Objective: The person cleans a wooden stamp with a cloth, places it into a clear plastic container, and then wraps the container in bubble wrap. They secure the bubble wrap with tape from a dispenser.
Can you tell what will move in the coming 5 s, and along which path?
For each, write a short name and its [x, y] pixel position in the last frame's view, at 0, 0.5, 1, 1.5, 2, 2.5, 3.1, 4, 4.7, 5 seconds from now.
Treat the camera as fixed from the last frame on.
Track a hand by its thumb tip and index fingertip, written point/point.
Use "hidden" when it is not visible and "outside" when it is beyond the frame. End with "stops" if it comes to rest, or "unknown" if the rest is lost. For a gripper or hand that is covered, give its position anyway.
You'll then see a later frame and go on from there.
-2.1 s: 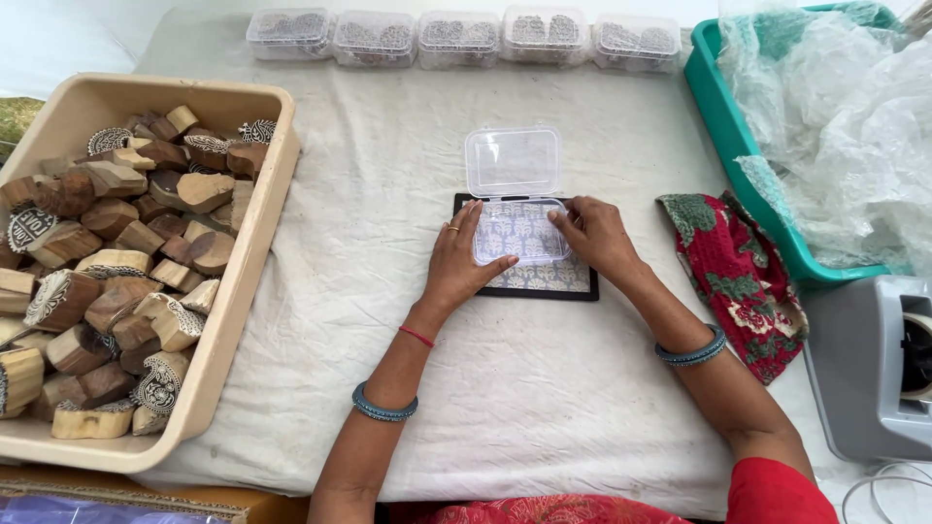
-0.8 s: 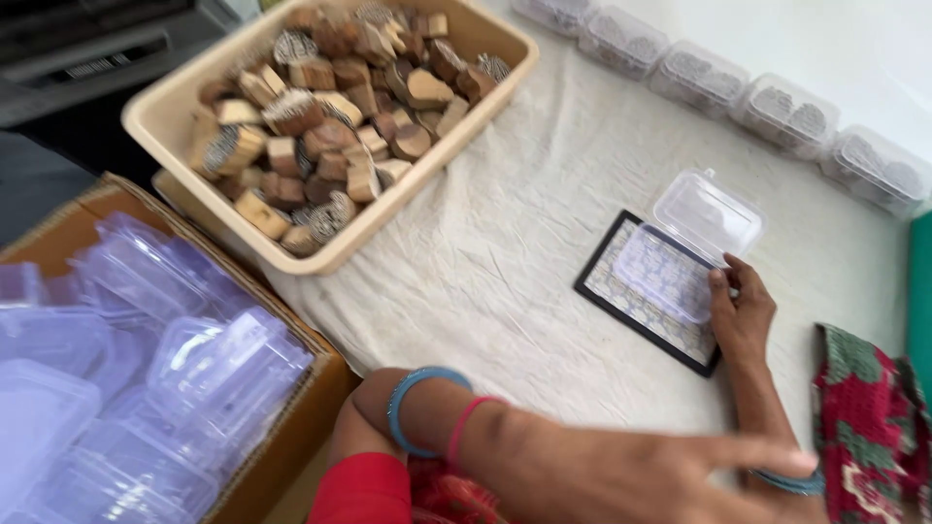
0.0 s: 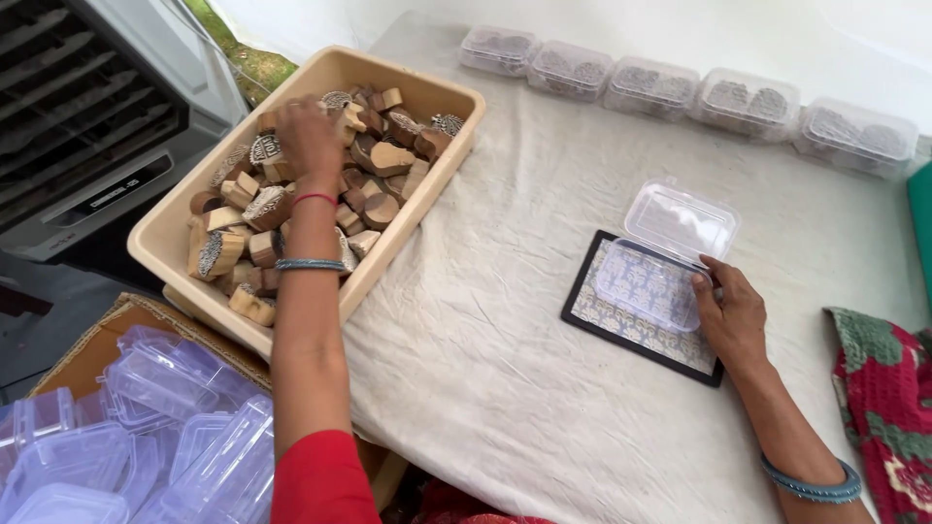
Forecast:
clear plastic hinged container: [654, 281] [683, 296] [768, 292] [703, 243] stops
light paisley wooden stamp: hidden [503, 156] [622, 265] [613, 274] [696, 270] [681, 289] [704, 299] [755, 286] [769, 312] [770, 348]
red and green floral cloth: [888, 415] [888, 415] [888, 415] [929, 418] [713, 303] [703, 334] [688, 359] [752, 355] [691, 372] [673, 382]
left hand: [333, 113]/[311, 104] [492, 116]/[516, 114] [617, 237]/[637, 241] [610, 240]/[630, 242] [674, 255]/[702, 254] [672, 252]/[705, 254] [703, 282]/[725, 261] [718, 299]/[709, 291] [709, 320]/[700, 326] [723, 318]/[708, 307]
right hand: [694, 275]/[701, 259] [689, 271]/[695, 253] [706, 269]/[711, 254] [845, 366]/[860, 330] [673, 314]/[677, 293] [678, 353]/[679, 335] [674, 345]/[708, 319] [778, 312]/[792, 292] [707, 360]/[708, 337] [681, 370]/[681, 347]

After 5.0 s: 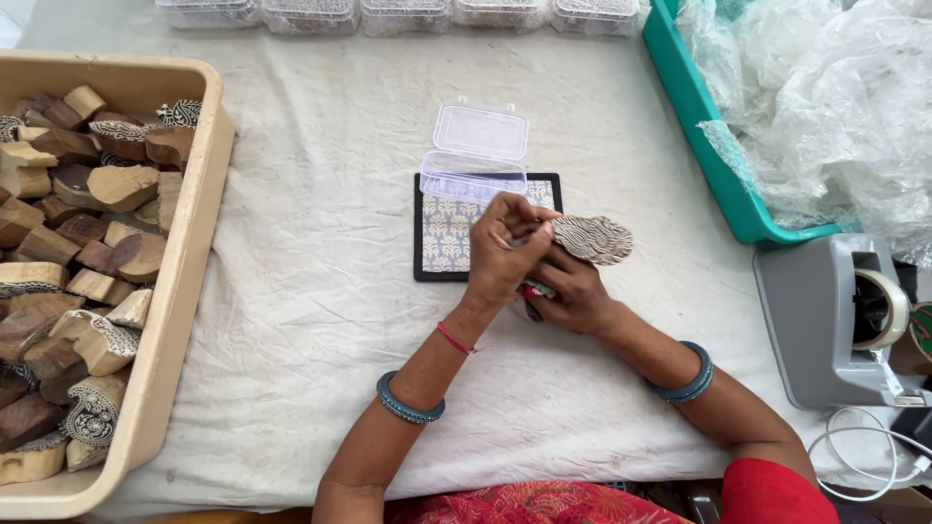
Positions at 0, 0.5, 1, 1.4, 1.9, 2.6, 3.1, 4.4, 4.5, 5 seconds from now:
clear plastic hinged container: [473, 173] [473, 173] [482, 189] [473, 204] [475, 190] [476, 188] [480, 208] [495, 202] stops
light paisley wooden stamp: [590, 239] [548, 223] [579, 183] [516, 186] [469, 197] [461, 199] [470, 203] stops
dark patterned wooden stamp: hidden hidden hidden hidden hidden hidden hidden [74, 118] [134, 98] [503, 202]
red and green floral cloth: [536, 291] [698, 232] stops
left hand: [547, 227]/[532, 221] [512, 202]/[496, 175] [476, 196]/[456, 174] [458, 240]/[448, 214] [459, 242]/[445, 210] [459, 245]/[446, 207] [456, 247]/[441, 208] [79, 118]/[71, 122] [83, 103]/[139, 98] [477, 185]/[512, 192]
right hand: [532, 287]/[524, 267] [605, 228]/[617, 179] [577, 208]/[590, 177] [514, 207]/[530, 181] [457, 219]/[479, 203] [454, 226]/[467, 200] [471, 222]/[486, 184] [513, 202]/[526, 176] [514, 200]/[527, 175] [569, 187]/[585, 151]

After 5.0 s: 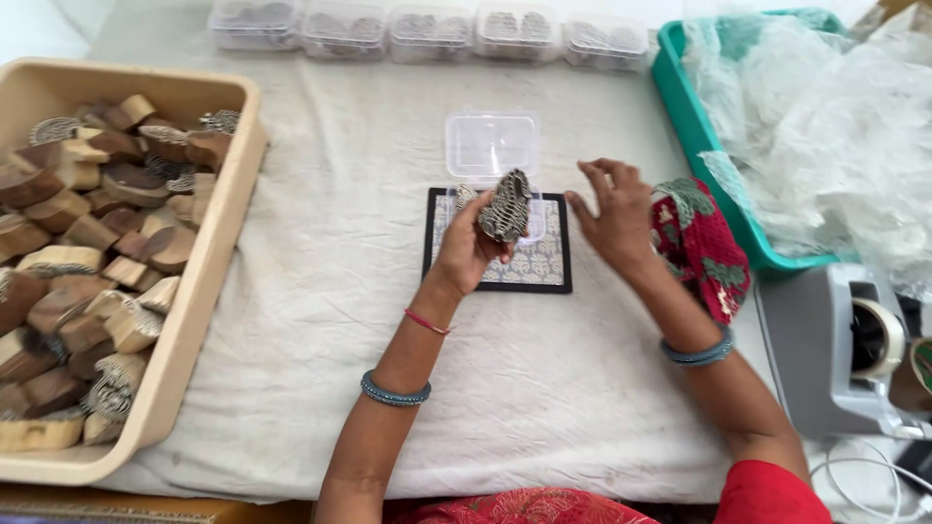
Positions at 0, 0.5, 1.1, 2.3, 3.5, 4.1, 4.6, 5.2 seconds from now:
clear plastic hinged container: [492, 189] [492, 189] [492, 189] [492, 189] [492, 189] [492, 189] [492, 189] [496, 208]
dark patterned wooden stamp: [505, 207] [547, 234] [559, 247] [568, 257] [568, 238] [573, 249] [573, 239] [508, 206]
red and green floral cloth: [702, 245] [704, 278] [568, 286] [598, 297] [601, 283] [664, 259] stops
left hand: [481, 190]/[514, 198] [529, 216]/[556, 232] [537, 231]/[561, 219] [542, 248]/[558, 236] [571, 263]/[554, 230] [564, 259]/[553, 212] [518, 229]/[516, 203] [485, 226]/[463, 200]
right hand: [569, 197]/[585, 164] [679, 250]/[682, 220] [566, 295]/[554, 279] [559, 295]/[584, 243] [590, 280]/[585, 258] [615, 273]/[609, 216] [572, 269]/[583, 231] [516, 231]/[527, 211]

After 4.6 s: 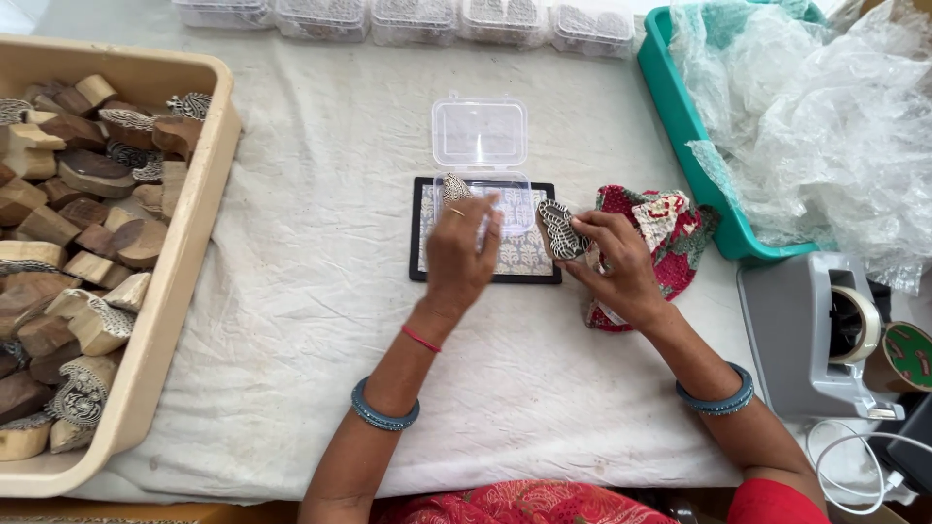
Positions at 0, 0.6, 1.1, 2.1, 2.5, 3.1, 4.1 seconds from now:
dark patterned wooden stamp: [561, 230] [493, 195] [496, 194] [501, 164] [498, 197] [489, 195] [492, 192]
left hand: [504, 220]/[502, 192] [469, 216]/[446, 188] [459, 221]/[451, 190] [455, 222]/[447, 191] [453, 224]/[448, 192] [468, 226]/[450, 190] [483, 239]/[428, 160]
right hand: [559, 261]/[571, 222] [501, 221]/[512, 200] [539, 205]/[493, 184] [485, 186]/[513, 150] [496, 180]/[516, 176] [499, 219]/[505, 185] [528, 119]/[533, 106]

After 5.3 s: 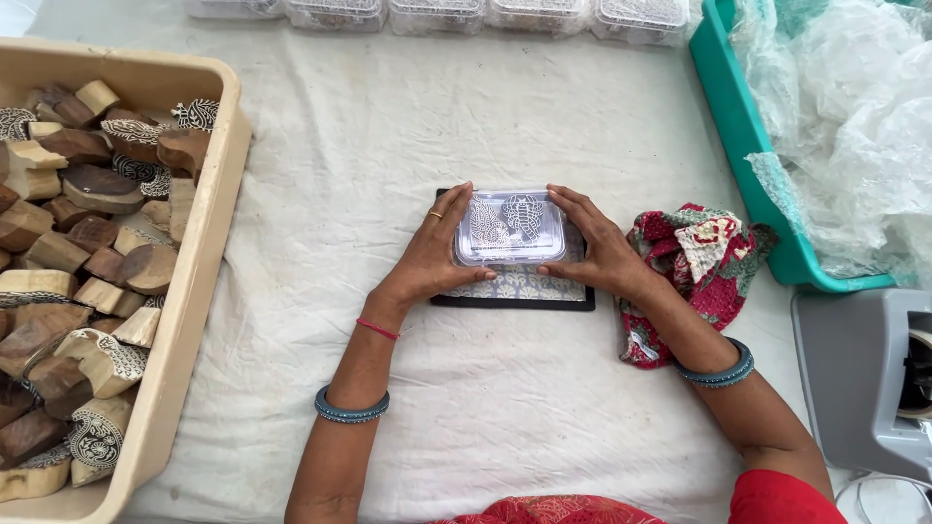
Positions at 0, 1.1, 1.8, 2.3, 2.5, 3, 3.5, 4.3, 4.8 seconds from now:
red and green floral cloth: [693, 274] [693, 274] [693, 274] [693, 274] [693, 274] [667, 289] [559, 253] [583, 282] [654, 279]
left hand: [499, 288]/[471, 184] [497, 279]/[464, 182] [483, 259]/[466, 180] [483, 256]/[465, 181] [501, 276]/[461, 186] [504, 280]/[457, 184] [500, 273]/[462, 186] stops
right hand: [540, 276]/[547, 191] [541, 264]/[561, 181] [541, 267]/[561, 182] [555, 235]/[561, 194] [553, 231]/[557, 209] [640, 270]/[667, 211] [549, 225]/[534, 194] [586, 269]/[580, 248] [660, 283]/[671, 242]

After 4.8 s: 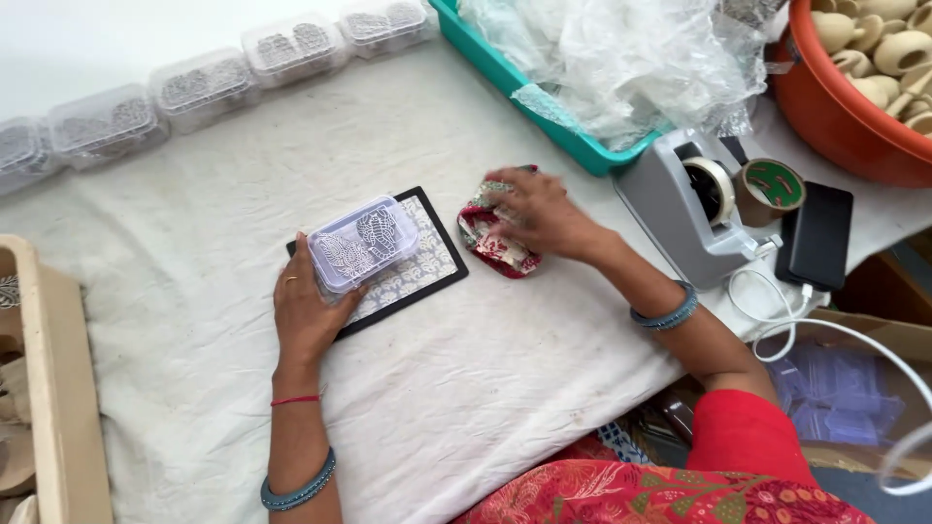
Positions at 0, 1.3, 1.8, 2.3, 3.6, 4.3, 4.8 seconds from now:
clear bubble wrap sheet: hidden [500, 141] [467, 174] [432, 194] [259, 299] [278, 253] [287, 295]
left hand: [367, 289]/[296, 233] [471, 205]/[456, 164] [404, 224]/[415, 178] [353, 269]/[389, 226] [254, 348]/[238, 309] [163, 364]/[168, 337] [184, 362]/[181, 328]
right hand: [499, 231]/[489, 194] [568, 149]/[542, 116] [639, 64]/[629, 40] [532, 93]/[515, 93] [316, 309]/[281, 244] [395, 157]/[389, 155] [239, 271]/[190, 265]

